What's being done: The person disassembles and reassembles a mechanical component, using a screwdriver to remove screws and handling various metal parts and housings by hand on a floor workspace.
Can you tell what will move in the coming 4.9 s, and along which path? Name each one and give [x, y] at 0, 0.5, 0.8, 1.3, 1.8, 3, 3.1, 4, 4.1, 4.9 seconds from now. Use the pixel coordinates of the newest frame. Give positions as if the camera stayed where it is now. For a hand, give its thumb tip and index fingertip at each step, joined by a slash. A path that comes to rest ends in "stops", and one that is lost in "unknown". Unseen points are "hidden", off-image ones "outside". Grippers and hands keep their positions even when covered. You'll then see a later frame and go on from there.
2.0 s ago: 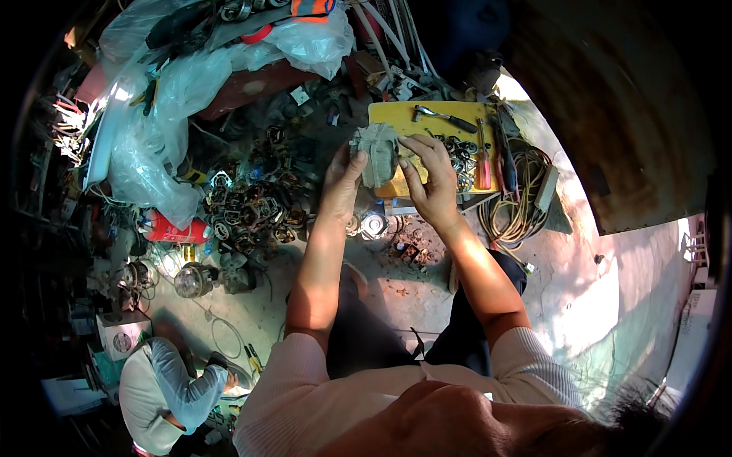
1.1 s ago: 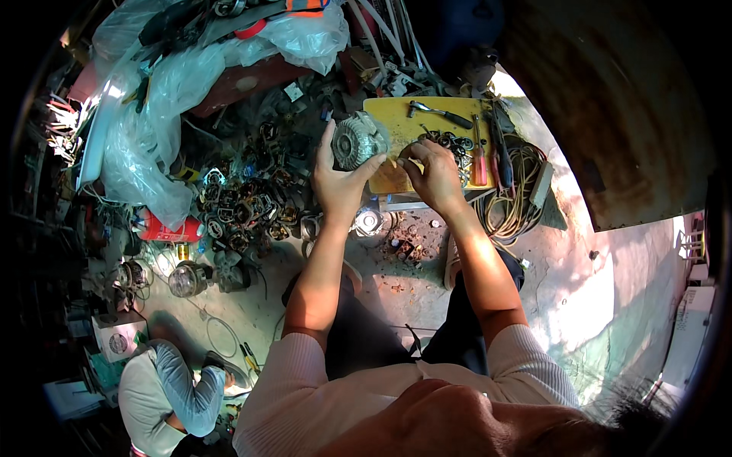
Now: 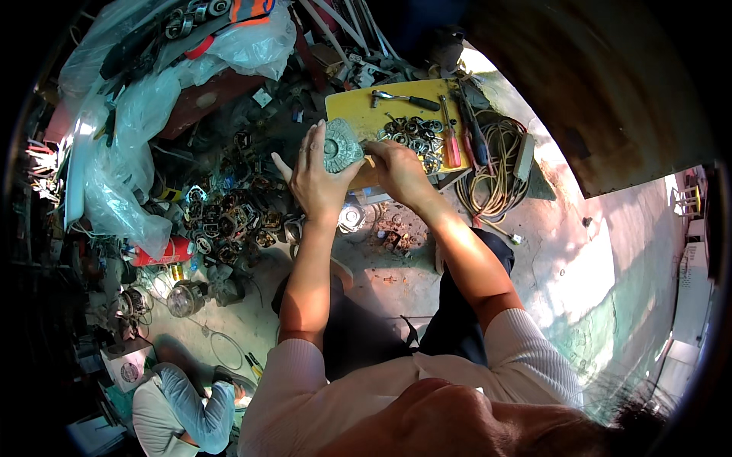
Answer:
silver finned electric motor with square end cover: [340, 146] [350, 149] [345, 149] [343, 149] [346, 148] [357, 144] [358, 145] [355, 147] [354, 147] [350, 143]
screwdriver with red handle: [451, 141] [451, 141] [451, 141] [443, 129] [445, 125] [460, 111] [460, 112] [446, 131] stops
left hand: [358, 161]/[323, 122] [362, 165]/[327, 124] [361, 166]/[323, 124] [363, 165]/[324, 124] [367, 164]/[327, 122] [371, 162]/[335, 120] [372, 162]/[337, 119] [357, 176]/[315, 136] [352, 171]/[320, 145] [348, 154]/[342, 138]
right hand: [375, 157]/[367, 146] [380, 157]/[379, 145] [441, 134]/[450, 126] [448, 136]/[463, 141] [448, 129]/[463, 134] [468, 113]/[468, 106] [467, 116]/[469, 108] [404, 150]/[400, 133] [392, 152]/[390, 135] [372, 153]/[377, 131]

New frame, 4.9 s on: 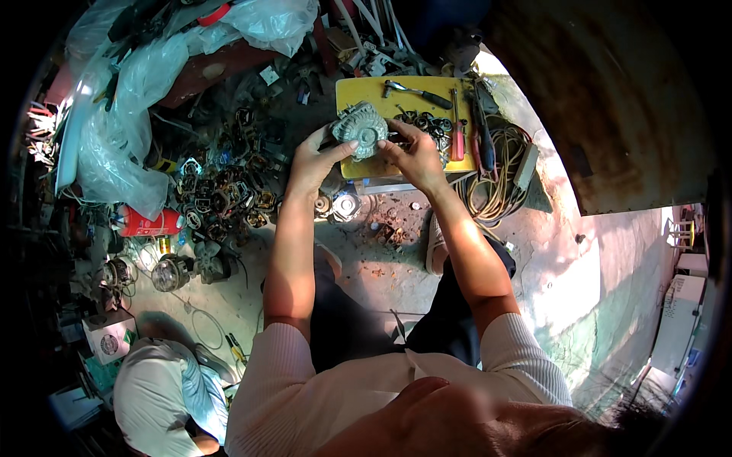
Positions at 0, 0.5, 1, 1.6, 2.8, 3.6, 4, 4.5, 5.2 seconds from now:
silver finned electric motor with square end cover: [360, 130] [304, 118] [246, 120] [224, 136] hidden [374, 239] [375, 248] stops
silver electric motor with dark core band: hidden hidden hidden hidden [432, 148] [418, 152] [378, 139] [363, 149] [335, 157]
left hand: [355, 141]/[350, 125] [288, 128]/[288, 121] [233, 135]/[242, 132] [210, 152]/[222, 147] [363, 251]/[347, 239] [388, 250]/[378, 234] [320, 145]/[301, 138] [343, 145]/[356, 144] [345, 168]/[323, 142]
right hand: [379, 143]/[387, 121] [361, 178]/[358, 168] [356, 217]/[349, 203] [331, 180]/[325, 169] [433, 160]/[430, 140] [416, 168]/[433, 129] [367, 171]/[405, 116] [352, 182]/[386, 122] [373, 116]/[378, 110]

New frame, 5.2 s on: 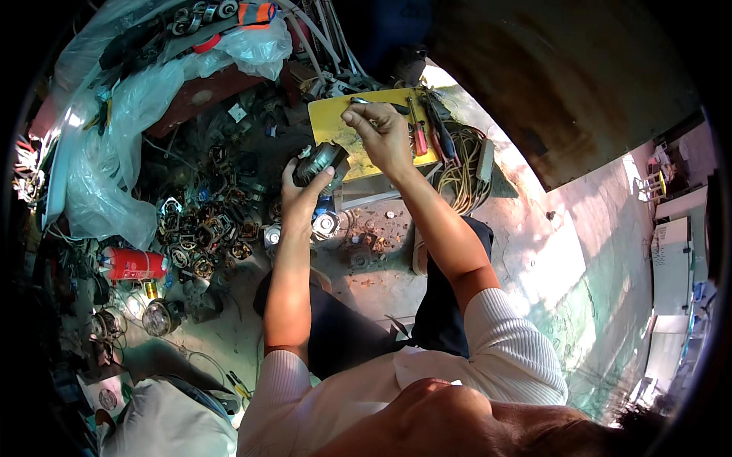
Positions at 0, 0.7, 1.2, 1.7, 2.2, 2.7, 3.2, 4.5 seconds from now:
silver electric motor with dark core band: [319, 165] [269, 151] [305, 163] [301, 175] [338, 207] [349, 239] [353, 233] [310, 145]
long screwdriver with dark handle: [441, 133] [443, 120] [446, 120] [369, 200] [379, 235] [388, 262] [405, 259] [432, 113]
left hand: [330, 170]/[306, 155] [254, 160]/[264, 155] [276, 158]/[298, 150] [271, 163]/[299, 153] [324, 185]/[334, 186] [341, 216]/[350, 222] [339, 212]/[351, 215] [277, 140]/[317, 144]
right hand: [350, 120]/[353, 116] [442, 120]/[454, 119] [445, 123]/[447, 120] [382, 215]/[373, 190] [393, 253]/[381, 228] [397, 275]/[388, 256] [408, 270]/[406, 249] [426, 126]/[433, 118]

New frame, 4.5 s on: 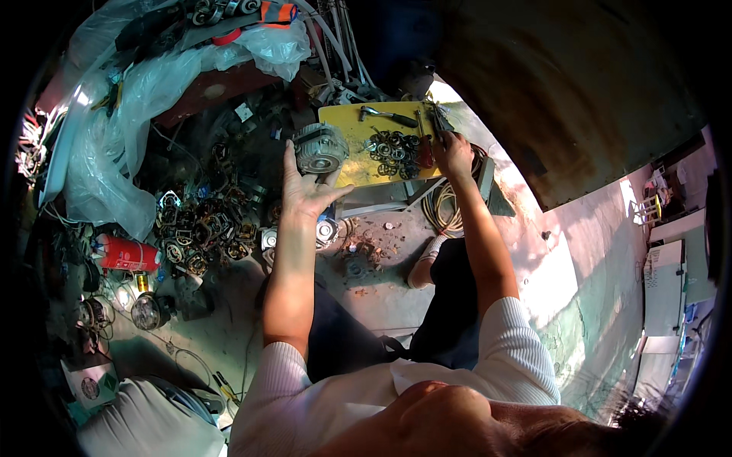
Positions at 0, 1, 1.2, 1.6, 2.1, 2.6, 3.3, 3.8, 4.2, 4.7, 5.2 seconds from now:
silver electric motor with dark core band: [319, 150] [343, 155] [346, 156] stops
ratchet wrench with black handle: [390, 115] [378, 125] [367, 138] [369, 151] [389, 147] [384, 153] [377, 118] [379, 153] [390, 147] [379, 137] [376, 163]
long screwdriver with dark handle: [440, 128] [450, 144] stops
left hand: [287, 142]/[326, 150] [340, 149]/[341, 164] [350, 155]/[353, 168] [348, 199]/[317, 174] [354, 181]/[339, 139] [357, 180]/[334, 144] stops
right hand: [434, 141]/[440, 133] [371, 127]/[371, 133] [355, 146]/[361, 141] [358, 162]/[366, 154] [389, 150]/[382, 143] [381, 156]/[374, 150] [375, 129]/[376, 134] [379, 169]/[374, 147] [378, 149]/[372, 143] [376, 154]/[375, 150] [379, 178]/[378, 152]

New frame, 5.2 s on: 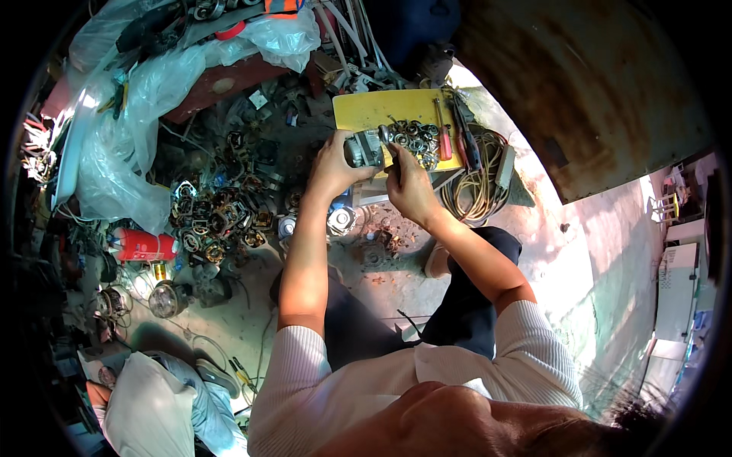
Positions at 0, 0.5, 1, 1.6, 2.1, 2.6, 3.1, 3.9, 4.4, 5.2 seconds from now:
ratchet wrench with black handle: [393, 154] [407, 112] [406, 113] [401, 112] [386, 109] [390, 102] [399, 154] [397, 160] stops
left hand: [377, 170]/[353, 134] [372, 172]/[357, 132] [369, 176]/[355, 134] [370, 176]/[354, 134] [370, 176]/[354, 133] [372, 174]/[355, 134] [357, 138]/[351, 135] [350, 130]/[345, 130] [347, 129]/[340, 128] [350, 129]/[341, 125]
right hand: [397, 169]/[395, 142] [404, 110]/[404, 111] [393, 126]/[392, 119] [384, 131]/[381, 129] [383, 126]/[382, 132] [385, 129]/[384, 124] [392, 136]/[382, 133] [391, 149]/[381, 138] stops

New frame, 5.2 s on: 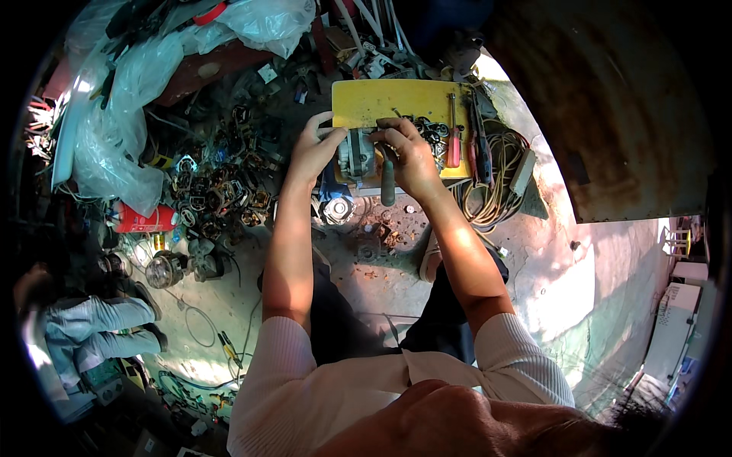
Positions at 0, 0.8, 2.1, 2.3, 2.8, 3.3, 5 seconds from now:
ratchet wrench with black handle: [388, 168] [387, 169] [479, 108] [481, 112] [467, 118] [470, 130] [470, 130]
left hand: [344, 122]/[336, 116] [342, 122]/[334, 115] [342, 129]/[342, 125] [342, 128]/[341, 126] [341, 133]/[344, 130] [343, 124]/[344, 125] [340, 123]/[343, 124]
right hand: [388, 155]/[375, 139] [383, 156]/[373, 139] [469, 115]/[473, 121] [473, 123]/[480, 124] [454, 126]/[462, 125] [366, 130]/[372, 128] [367, 127]/[366, 131]

